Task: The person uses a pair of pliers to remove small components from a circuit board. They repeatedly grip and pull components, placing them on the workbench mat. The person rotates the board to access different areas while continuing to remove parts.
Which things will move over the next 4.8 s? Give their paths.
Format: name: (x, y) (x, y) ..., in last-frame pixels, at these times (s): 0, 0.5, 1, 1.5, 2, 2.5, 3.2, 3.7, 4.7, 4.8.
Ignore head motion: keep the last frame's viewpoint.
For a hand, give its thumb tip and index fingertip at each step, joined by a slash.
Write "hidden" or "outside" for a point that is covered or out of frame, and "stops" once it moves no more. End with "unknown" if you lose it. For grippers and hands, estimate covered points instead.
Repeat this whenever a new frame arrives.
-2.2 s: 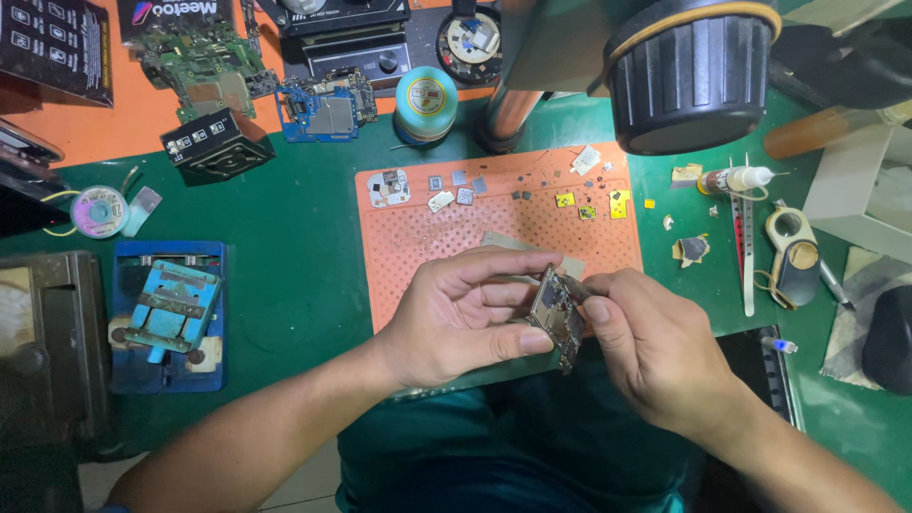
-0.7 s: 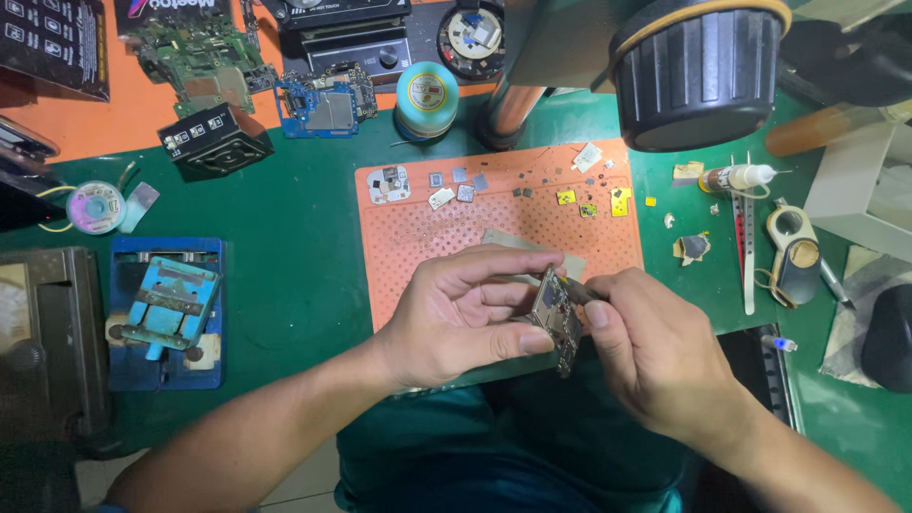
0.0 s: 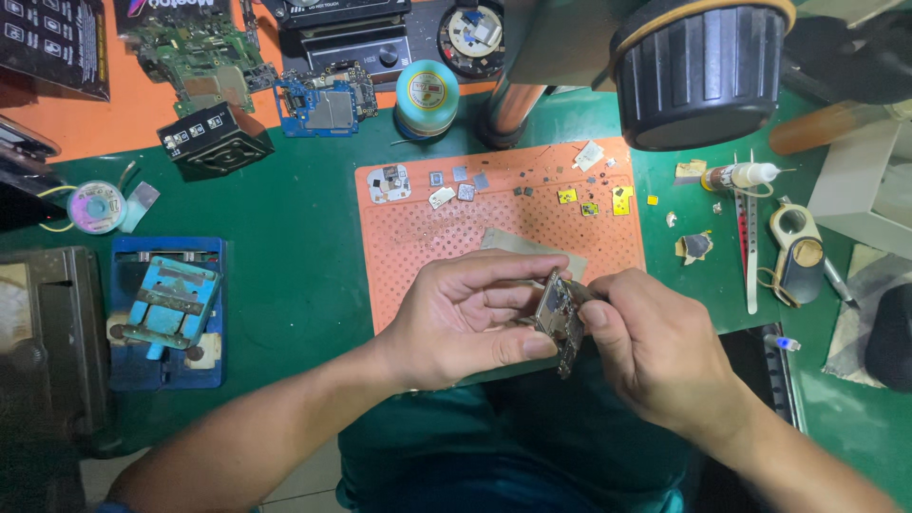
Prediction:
left hand: (543, 353)/(559, 265) (549, 360)/(561, 271) (541, 351)/(558, 268) (533, 333)/(561, 266) (539, 349)/(558, 268) (541, 355)/(559, 274) (544, 361)/(553, 263) (546, 372)/(556, 275) (555, 360)/(576, 282) (555, 365)/(575, 284)
right hand: (596, 313)/(589, 307) (594, 319)/(592, 318) (606, 314)/(589, 327) (601, 314)/(585, 326) (592, 313)/(584, 305) (598, 318)/(580, 311) (599, 313)/(590, 305) (590, 317)/(591, 303) (600, 317)/(613, 350) (604, 319)/(614, 353)

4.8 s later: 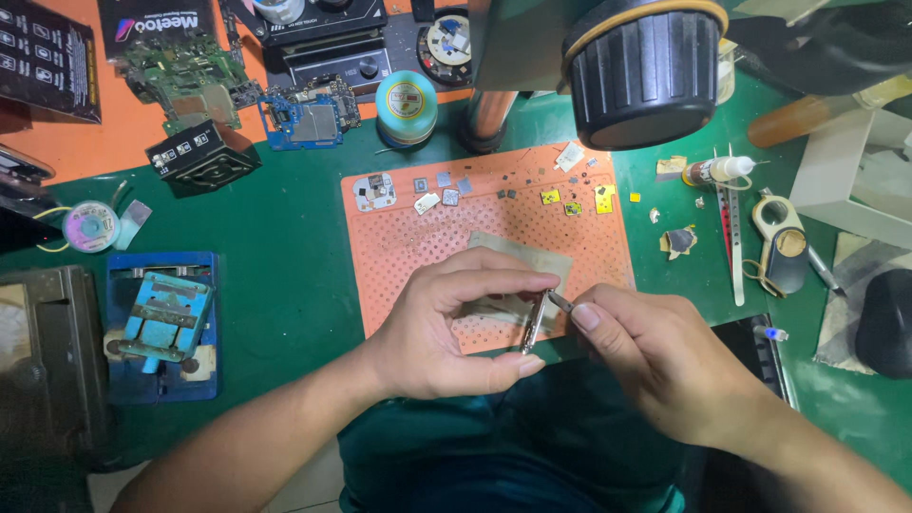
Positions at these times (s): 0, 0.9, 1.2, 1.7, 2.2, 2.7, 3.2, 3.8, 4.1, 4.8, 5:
small dark phone circuit board: (534, 322) (517, 306) (523, 305) (539, 318) (542, 321) (542, 326) (544, 327) (546, 327) (518, 318) (485, 303) (485, 305)
blue-handled cutting pliers: (563, 304) (621, 273) (687, 244) (603, 277) (577, 293) (578, 298) (579, 298) (577, 297) (647, 252) (716, 236) (713, 228)
left hand: (535, 363)/(551, 283) (501, 324)/(518, 257) (506, 320)/(523, 256) (512, 345)/(528, 266) (520, 363)/(533, 276) (521, 373)/(538, 285) (523, 371)/(538, 283) (525, 365)/(537, 284) (495, 309)/(534, 262) (479, 255)/(521, 276) (479, 255)/(520, 276)
right hand: (583, 316)/(597, 349) (620, 285)/(656, 312) (680, 259)/(726, 263) (613, 299)/(602, 270) (585, 313)/(591, 274) (584, 315)/(593, 291) (580, 314)/(594, 293) (578, 312)/(593, 299) (658, 270)/(662, 261) (715, 254)/(743, 225) (703, 249)/(739, 221)

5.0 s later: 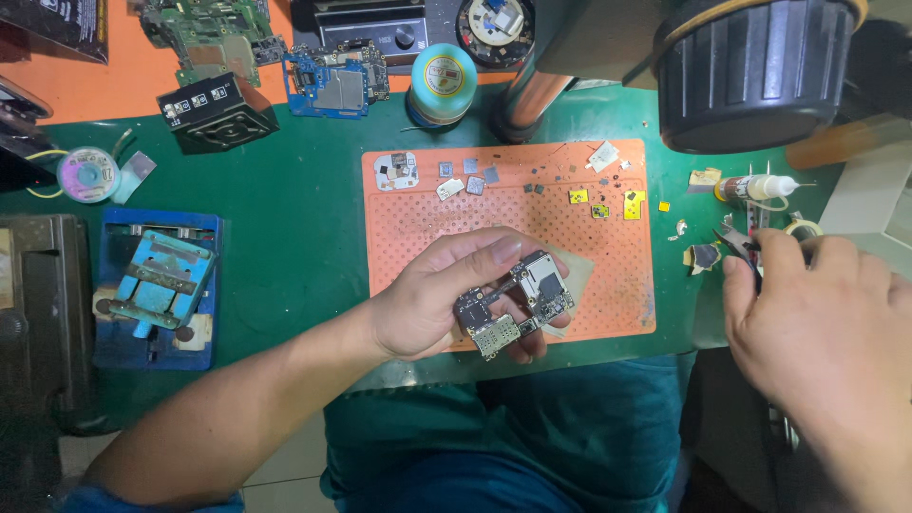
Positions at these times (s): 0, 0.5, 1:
blue-handled cutting pliers: (744, 247) (718, 232) (713, 229)
right hand: (732, 267)/(771, 243) (706, 262)/(751, 243) (702, 259)/(747, 242)

